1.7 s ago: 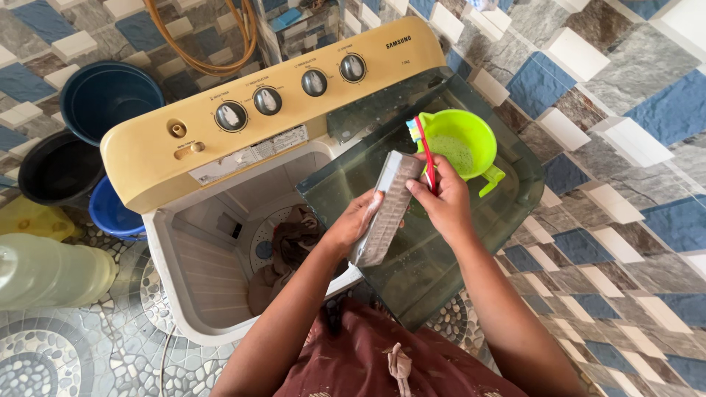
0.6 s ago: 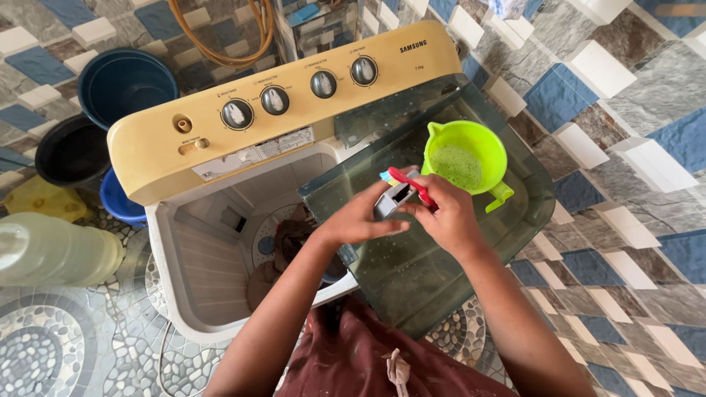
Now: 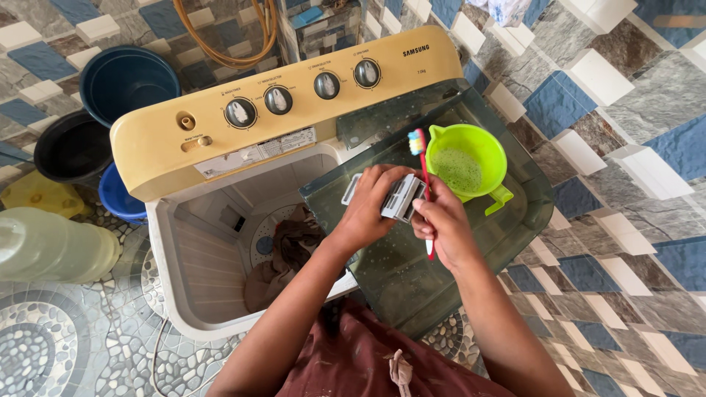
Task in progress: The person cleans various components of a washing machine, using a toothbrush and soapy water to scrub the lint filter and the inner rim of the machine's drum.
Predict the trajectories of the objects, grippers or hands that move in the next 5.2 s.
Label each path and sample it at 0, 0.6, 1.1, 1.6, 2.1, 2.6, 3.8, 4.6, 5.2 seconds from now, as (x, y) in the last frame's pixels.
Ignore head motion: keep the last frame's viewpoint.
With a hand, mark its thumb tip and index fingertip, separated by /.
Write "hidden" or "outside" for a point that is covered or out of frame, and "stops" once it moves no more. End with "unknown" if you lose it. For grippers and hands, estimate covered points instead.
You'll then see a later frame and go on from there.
grey plastic lint filter: (390, 195) (386, 200) (401, 190) (400, 200) (405, 197) (399, 190) (393, 219) (391, 211) (390, 220)
red toothbrush: (426, 190) (431, 193) (435, 172) (420, 215) (423, 236) (414, 226) (414, 228) (398, 222) (433, 222)
left hand: (396, 212)/(407, 170) (408, 222)/(408, 178) (421, 231)/(408, 168) (400, 219)/(416, 175) (410, 210)/(421, 173) (405, 203)/(410, 166) (376, 241)/(377, 213) (370, 233)/(375, 206) (372, 232)/(371, 212)
right hand: (419, 204)/(413, 176) (414, 214)/(414, 190) (444, 197)/(433, 166) (438, 222)/(426, 216) (434, 240)/(410, 215) (423, 228)/(403, 205) (412, 258)/(406, 226) (413, 248)/(407, 220) (425, 244)/(423, 208)

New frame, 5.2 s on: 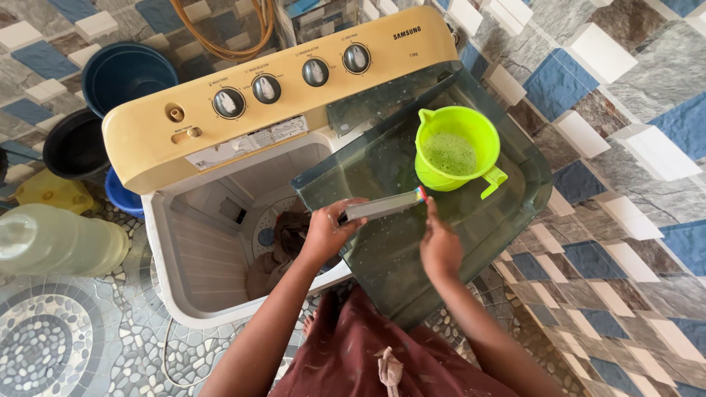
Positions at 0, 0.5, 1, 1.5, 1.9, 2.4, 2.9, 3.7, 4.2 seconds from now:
grey plastic lint filter: (383, 206) (389, 200) (383, 206) (391, 201) (394, 207) (380, 209) (373, 205) (376, 204) (386, 177)
red toothbrush: (427, 207) (373, 214) (428, 202) (369, 220) (376, 227) (418, 215) (425, 214) (397, 194) (361, 208)
left hand: (365, 219)/(363, 200) (367, 214)/(363, 194) (366, 217)/(364, 200) (366, 217)/(365, 197) (367, 216)/(366, 200) (363, 202)/(365, 189) (353, 198)/(357, 184) (364, 194)/(365, 181) (333, 176)/(344, 173)
right hand: (420, 230)/(416, 193) (398, 231)/(389, 193) (420, 223)/(414, 189) (400, 238)/(390, 202) (395, 234)/(379, 207) (422, 219)/(397, 197) (423, 209)/(394, 192) (411, 203)/(379, 180) (385, 221)/(371, 197)

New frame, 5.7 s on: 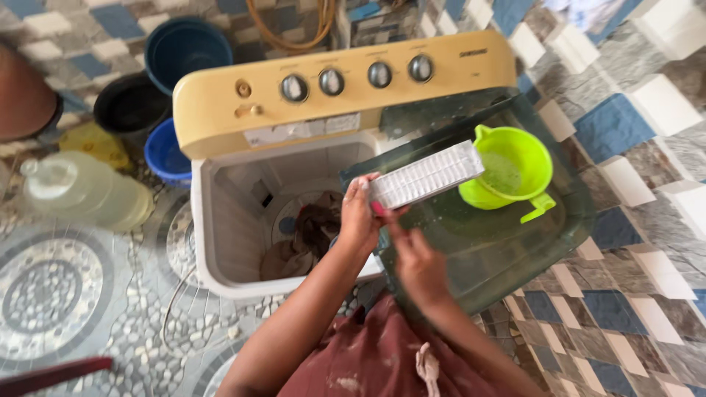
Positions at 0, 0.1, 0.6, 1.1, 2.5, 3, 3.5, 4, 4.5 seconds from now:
grey plastic lint filter: (425, 179) (417, 182) (429, 188) (425, 175) (409, 194) (408, 217) (402, 221) (395, 221) (380, 214)
red toothbrush: (388, 221) (454, 197) (457, 185) (391, 223) (429, 236) (488, 200) (436, 250) (423, 246) (464, 185)
left hand: (363, 179)/(377, 178) (360, 180)/(374, 180) (372, 181)/(385, 183) (367, 173)/(381, 173) (396, 169)/(391, 154) (416, 179)/(425, 189) (417, 195)/(424, 193) (410, 188)/(419, 196) (384, 173)/(396, 186)
right hand: (420, 234)/(409, 206) (453, 218)/(446, 187) (446, 210)/(442, 192) (421, 239)/(408, 211) (413, 236)/(431, 234) (472, 206)/(472, 216) (431, 234)/(440, 241) (419, 236)/(419, 239) (462, 199)/(464, 172)

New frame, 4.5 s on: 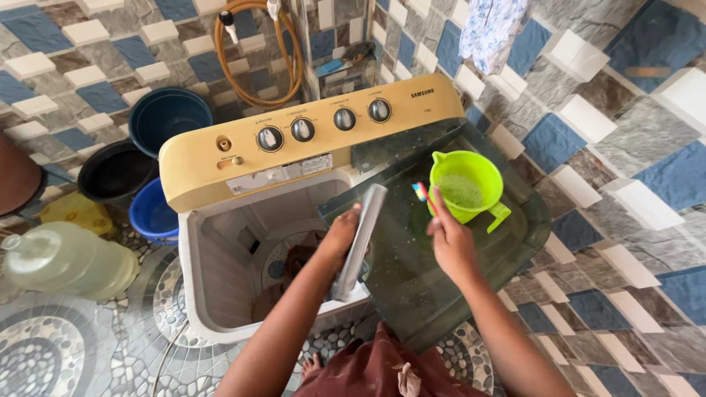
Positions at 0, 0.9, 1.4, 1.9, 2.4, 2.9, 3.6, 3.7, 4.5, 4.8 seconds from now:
grey plastic lint filter: (360, 243) (378, 244) (374, 242) (372, 237) (367, 236) (364, 243) (365, 232) (365, 241) (371, 241) (381, 238)
red toothbrush: (431, 207) (395, 218) (397, 203) (398, 208) (360, 281) (369, 258) (364, 287) (377, 254) (390, 217) (393, 214)
left hand: (359, 203)/(372, 215) (366, 201)/(379, 219) (366, 202)/(382, 225) (374, 200)/(385, 227) (377, 197)/(383, 229) (379, 209)/(382, 218) (378, 211)/(385, 219) (381, 219)/(388, 222) (372, 202)/(394, 230) (383, 206)/(402, 226)
right hand: (431, 221)/(430, 195) (396, 245)/(393, 212) (399, 237)/(390, 205) (408, 231)/(388, 208) (389, 271)/(365, 254) (394, 254)/(371, 236) (370, 278)/(345, 263) (388, 259)/(365, 241) (399, 243)/(382, 217) (402, 234)/(395, 205)

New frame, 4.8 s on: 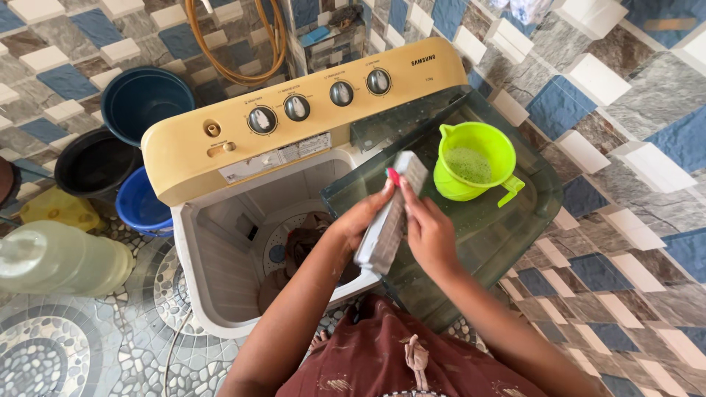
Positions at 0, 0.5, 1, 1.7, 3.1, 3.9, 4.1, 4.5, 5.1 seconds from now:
grey plastic lint filter: (389, 215) (387, 207) (385, 199) (383, 195) (391, 188) (391, 200) (379, 204) (376, 215) (368, 214)
red toothbrush: (403, 190) (431, 190) (416, 218) (411, 214) (533, 148) (485, 115) (497, 144) (490, 151) (404, 211)
left hand: (389, 181)/(409, 200) (376, 175)/(403, 189) (378, 172)/(394, 171) (382, 174)/(378, 155) (372, 190)/(373, 188) (367, 196)/(393, 195) (369, 201)/(385, 188) (370, 232)/(387, 190) (352, 222)/(377, 194)
right hand: (412, 209)/(404, 180) (433, 206)/(411, 182) (395, 223)/(403, 195) (388, 226)/(402, 180) (515, 122)/(507, 142) (490, 125)/(480, 108) (507, 147)/(497, 142) (484, 152)/(483, 151) (450, 208)/(424, 205)

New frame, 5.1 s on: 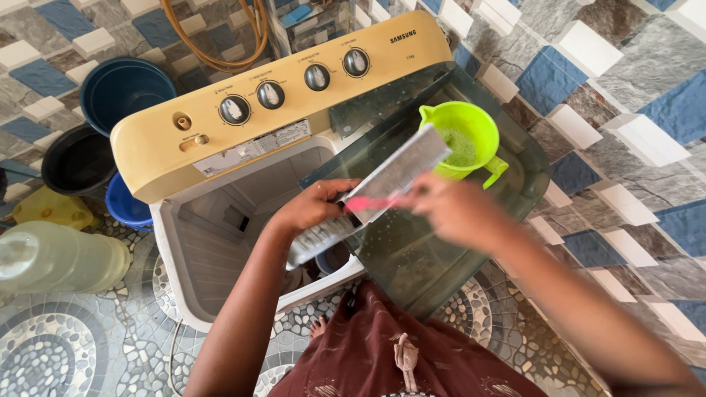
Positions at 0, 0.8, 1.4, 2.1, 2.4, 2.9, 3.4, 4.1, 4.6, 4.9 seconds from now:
grey plastic lint filter: (359, 207) (362, 195) (373, 193) (364, 187) (367, 189) (358, 217) (361, 218) (337, 192) (352, 148) (351, 148)
red toothbrush: (395, 203) (424, 193) (387, 154) (414, 189) (399, 190) (426, 205) (451, 175) (407, 185) (406, 189) (408, 193)
left hand: (342, 216)/(367, 186) (358, 198)/(371, 166) (374, 190)/(379, 160) (352, 151)/(360, 155) (358, 153)/(363, 165) (385, 183)/(375, 180) (388, 193)/(376, 191) (316, 134)/(370, 163) (369, 180)/(374, 169) (381, 190)/(375, 172)
right hand: (442, 198)/(415, 196) (440, 213)/(432, 181) (389, 180)/(389, 171) (443, 217)/(416, 189) (431, 219)/(403, 195) (466, 203)/(419, 200) (457, 205)/(438, 173) (397, 218)/(401, 183) (384, 217)/(410, 188) (387, 217)/(410, 186)

